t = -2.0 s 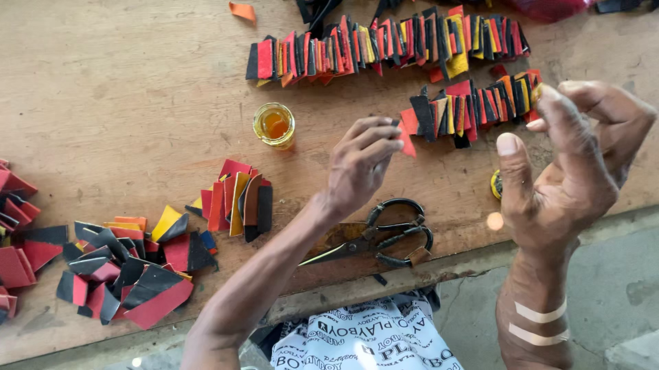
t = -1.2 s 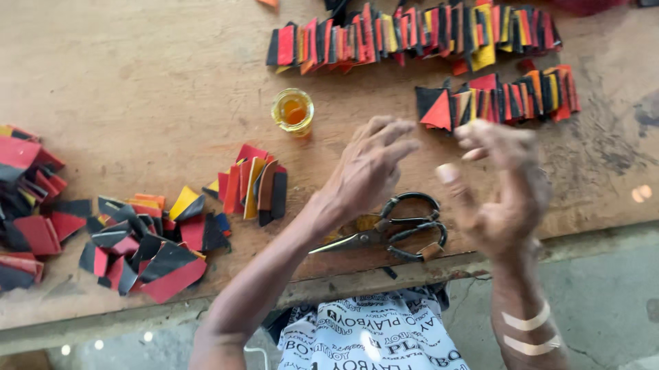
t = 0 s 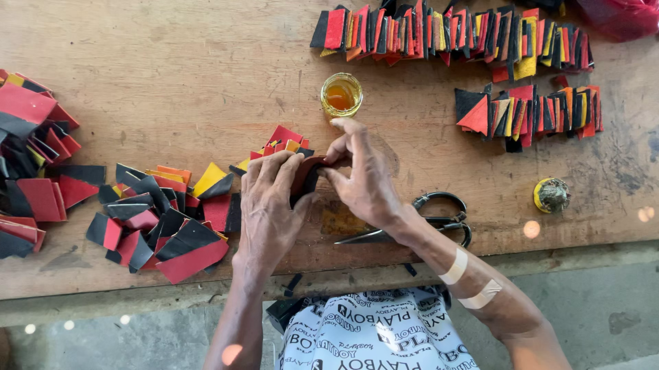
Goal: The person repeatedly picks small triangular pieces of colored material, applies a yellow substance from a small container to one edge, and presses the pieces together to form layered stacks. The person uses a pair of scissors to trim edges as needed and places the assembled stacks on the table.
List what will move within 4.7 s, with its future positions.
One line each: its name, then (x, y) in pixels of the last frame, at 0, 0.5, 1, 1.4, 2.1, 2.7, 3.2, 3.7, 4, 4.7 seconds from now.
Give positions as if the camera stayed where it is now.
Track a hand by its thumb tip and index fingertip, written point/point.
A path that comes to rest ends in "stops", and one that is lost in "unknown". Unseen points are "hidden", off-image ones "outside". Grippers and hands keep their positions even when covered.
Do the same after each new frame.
small black strip: (311, 180) (373, 172) (373, 172) (364, 169) (361, 169) (375, 163) (378, 157) (386, 159) (386, 153) (455, 150)
rounded brown piece with red edge: (306, 171) (368, 166) stops
left hand: (316, 200)/(298, 152) (325, 210)/(299, 161) (369, 185)/(362, 175) (364, 177)/(357, 170) (348, 172)/(352, 149) (360, 169)/(364, 136) (365, 168)/(364, 129) (373, 172)/(376, 133) (374, 170)/(374, 132) (446, 151)/(459, 144)
right hand: (320, 172)/(333, 120) (388, 140)/(398, 93) (355, 125)/(345, 96) (375, 136)/(361, 97) (375, 195)/(385, 124) (380, 218)/(387, 146) (387, 230)/(384, 196) (396, 196)/(399, 162) (398, 210)/(399, 189) (573, 158)/(646, 126)

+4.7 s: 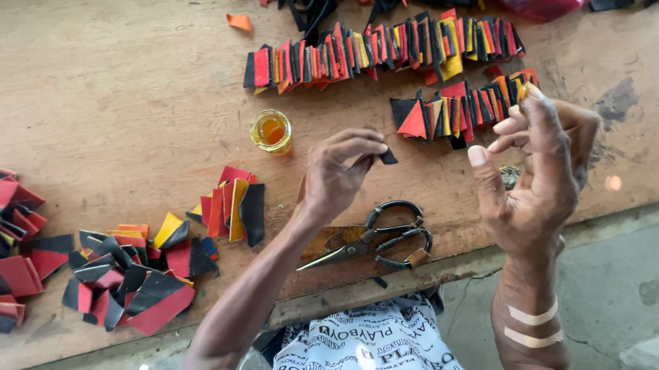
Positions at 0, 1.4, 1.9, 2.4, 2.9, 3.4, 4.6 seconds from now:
small black strip: (385, 154) (406, 112) (406, 112) (406, 112) (406, 112) (406, 112) hidden
rounded brown piece with red edge: (303, 189) (323, 187) (323, 188) (323, 181) (338, 195) (389, 124) (386, 113)
left hand: (380, 156)/(387, 148) (317, 195)/(306, 185) (314, 193)/(320, 170) (314, 188)/(318, 165) (327, 201)/(330, 172) (385, 137)/(391, 125) (254, 213)/(227, 178)
right hand: (475, 145)/(522, 104) (373, 218)/(362, 168) (353, 213)/(345, 165) (348, 215)/(341, 173) (365, 177)/(357, 142) (472, 156)/(511, 116) (336, 214)/(333, 162)

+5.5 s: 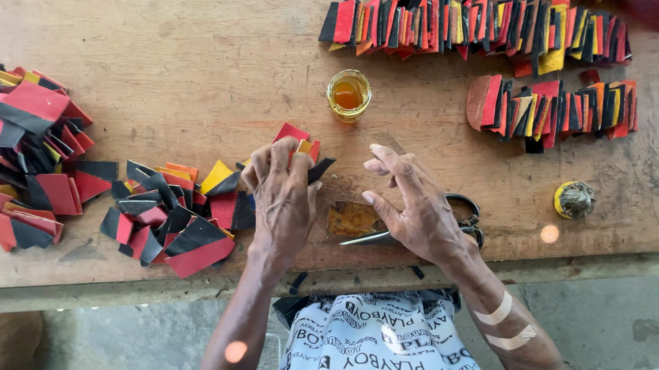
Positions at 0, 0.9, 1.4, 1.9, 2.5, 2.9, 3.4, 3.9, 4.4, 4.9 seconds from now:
long black piece: (317, 172) (310, 165) (334, 187) (361, 184) (358, 180) (364, 183) (378, 189) (375, 186) (390, 177) (390, 177)
yellow and orange piece: (308, 150) (331, 163) (351, 175) (364, 179) (360, 181) (373, 196) (373, 196) (373, 196) (373, 196) (373, 185)
left hand: (317, 188)/(308, 158) (313, 172)/(301, 166) (336, 183)/(323, 165) (364, 189)/(352, 164) (353, 183)/(353, 164) (353, 186)/(357, 159) (368, 190)/(374, 161) (367, 186)/(370, 158) (365, 174)/(361, 154) (365, 189)/(353, 166)
right hand: (366, 198)/(377, 143) (384, 193)/(397, 142) (393, 178)/(409, 114) (378, 112)/(352, 90) (384, 135)/(368, 114) (380, 217)/(389, 138) (389, 231)/(401, 145) (440, 188)/(526, 111) (464, 186)/(533, 128) (444, 182)/(498, 117)

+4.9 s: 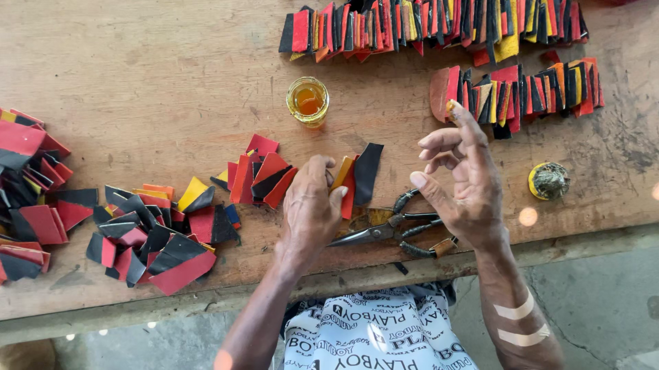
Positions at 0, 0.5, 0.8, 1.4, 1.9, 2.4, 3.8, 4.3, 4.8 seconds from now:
long black piece: (367, 174) (366, 176) (406, 148) (368, 168) (369, 174) (362, 160) (441, 98) stops
yellow and orange piece: (345, 184) (341, 180) (304, 172) (345, 210) (345, 210) (345, 210) (345, 210) (345, 210) (343, 189)
left hand: (344, 190)/(330, 167) (336, 174)/(331, 166) (300, 168)/(296, 153) (361, 172)/(360, 155) (358, 178)/(364, 156) (352, 164)/(355, 143) (430, 110)/(441, 102) (425, 111)/(446, 102) (342, 199)/(322, 181)
right hand: (415, 175)/(457, 106) (369, 168)/(360, 105) (425, 138)/(442, 59) (404, 168)/(428, 102) (382, 211)/(391, 140) (377, 204)/(370, 174) (511, 184)/(528, 158) (497, 178)/(513, 146) (375, 154)/(349, 103)

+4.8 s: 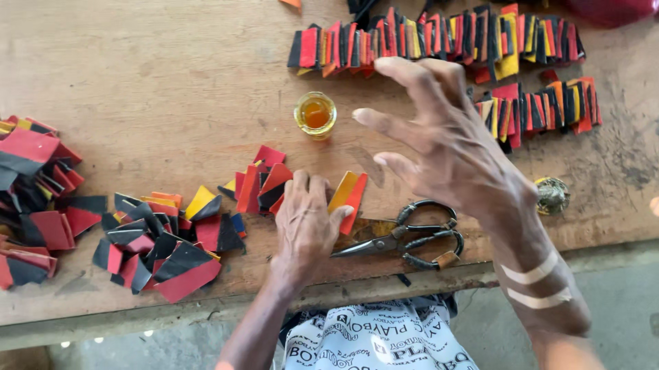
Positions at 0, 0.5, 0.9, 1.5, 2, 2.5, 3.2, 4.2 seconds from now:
yellow and orange piece: (349, 199) (344, 199) (346, 193) (349, 193) (346, 179) (351, 180) (421, 135) (427, 111)
left hand: (348, 210)/(329, 192) (338, 209)/(328, 187) (344, 198)/(328, 186) (346, 197)/(346, 171) (342, 183)/(341, 158) (348, 184)/(348, 159) (415, 144)/(418, 136) (393, 170)/(417, 153)
right hand: (383, 166)/(359, 117) (342, 127)/(312, 112) (364, 138)/(354, 109) (363, 237)/(371, 152) (370, 240)/(355, 215) (382, 225)/(357, 214) (541, 156)/(602, 115) (476, 166)/(511, 123)

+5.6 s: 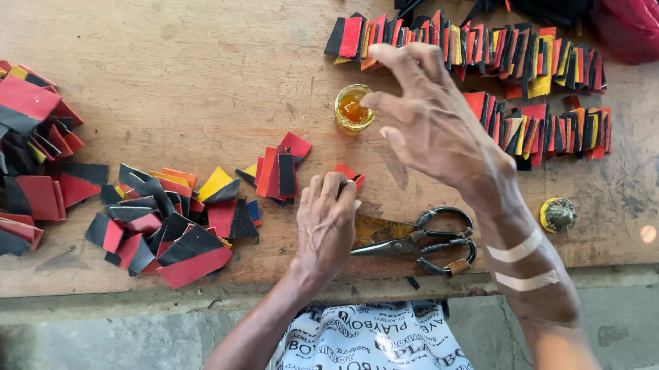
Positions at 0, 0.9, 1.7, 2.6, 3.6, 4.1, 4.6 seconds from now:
small orange-red piece: (349, 177) (376, 196) (388, 189) (392, 184) (496, 122) (509, 122) hidden
red and black wedge piece: (298, 178) (298, 178) (298, 178) (298, 178) (298, 178) (298, 178) (344, 184)
left hand: (352, 202)/(353, 185) (362, 195)/(369, 175) (367, 197)/(374, 174) (371, 188)/(375, 166) (467, 134)/(476, 132) (433, 158)/(450, 150) (355, 205)/(338, 178)
right hand: (389, 132)/(371, 100) (388, 247)/(403, 170) (383, 244)/(401, 171) (387, 253)/(380, 237) (544, 203)/(615, 164) (500, 192)/(542, 145) (390, 159)/(375, 114)

